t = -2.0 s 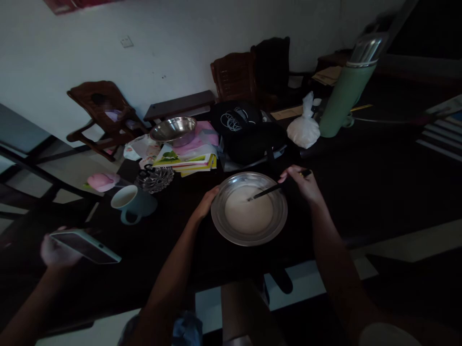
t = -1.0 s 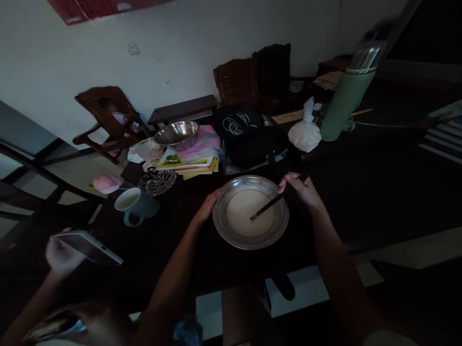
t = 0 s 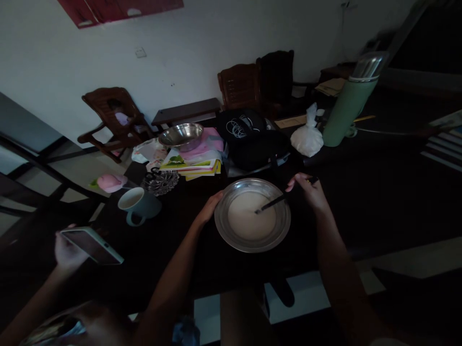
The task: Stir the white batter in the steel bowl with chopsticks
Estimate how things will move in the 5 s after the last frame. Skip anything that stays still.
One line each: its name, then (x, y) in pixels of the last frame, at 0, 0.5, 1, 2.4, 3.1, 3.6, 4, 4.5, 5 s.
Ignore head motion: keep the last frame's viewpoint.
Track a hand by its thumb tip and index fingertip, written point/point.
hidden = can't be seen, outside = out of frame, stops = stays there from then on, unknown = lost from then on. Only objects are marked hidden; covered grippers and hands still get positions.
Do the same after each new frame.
pair of black chopsticks: (286, 195) (283, 201) (279, 193) (278, 193) (278, 194) (284, 194) (283, 198) (275, 198) (283, 195)
right hand: (293, 175)/(287, 186) (289, 178)/(283, 189) (288, 179)/(282, 187) (287, 179)/(281, 187) (286, 180)/(280, 186) (291, 175)/(285, 185) (290, 176)/(284, 186) (284, 183)/(278, 191) (290, 176)/(284, 187)

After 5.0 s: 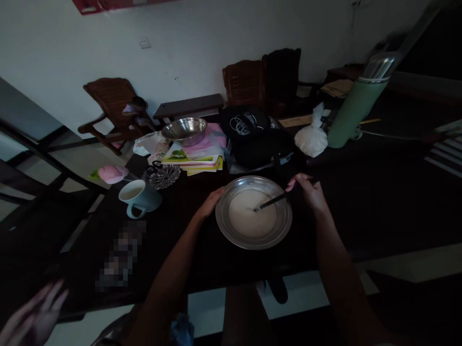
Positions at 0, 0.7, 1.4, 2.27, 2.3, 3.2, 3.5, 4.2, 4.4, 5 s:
pair of black chopsticks: (284, 194) (285, 194) (282, 194) (280, 192) (283, 194) (281, 199) (285, 196) (285, 193) (274, 195) (278, 199)

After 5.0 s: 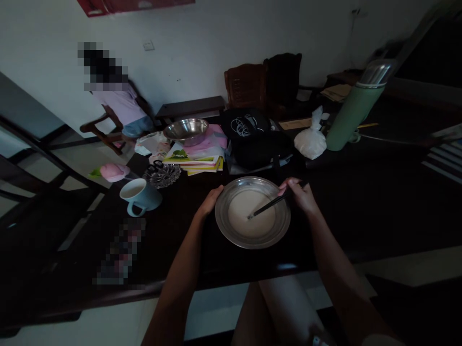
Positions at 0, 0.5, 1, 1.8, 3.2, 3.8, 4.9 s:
left hand: (225, 184)/(232, 192) (226, 185)/(232, 193) (227, 185)/(233, 192) (226, 185)/(231, 193) (227, 185)/(231, 193) (227, 185)/(232, 192) (225, 185)/(218, 197)

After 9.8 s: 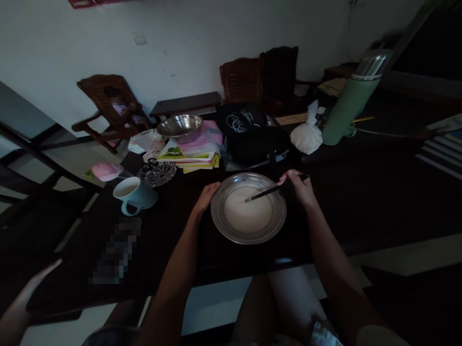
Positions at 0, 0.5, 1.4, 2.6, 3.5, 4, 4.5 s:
left hand: (222, 182)/(220, 192) (222, 181)/(218, 192) (223, 182)/(221, 191) (218, 178)/(217, 190) (218, 189)/(213, 199) (213, 191)/(209, 201) (215, 188)/(217, 195)

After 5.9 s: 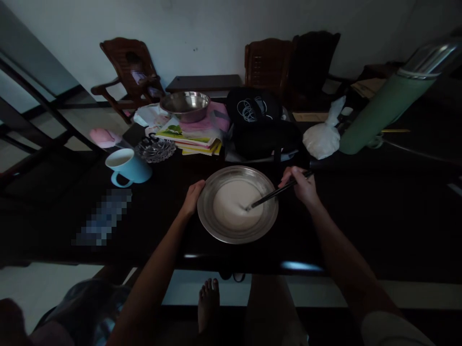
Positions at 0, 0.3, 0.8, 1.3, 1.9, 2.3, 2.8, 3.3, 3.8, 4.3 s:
pair of black chopsticks: (279, 190) (277, 186) (281, 192) (272, 194) (273, 186) (273, 185) (281, 186) (279, 193) (267, 192) (267, 187)
right hand: (289, 169)/(278, 183) (287, 169)/(277, 181) (289, 170)/(278, 183) (285, 171)/(275, 182) (286, 169)/(276, 179) (287, 169)/(276, 174) (290, 166)/(281, 177) (290, 168)/(280, 180) (281, 174)/(274, 185) (282, 173)/(274, 181)

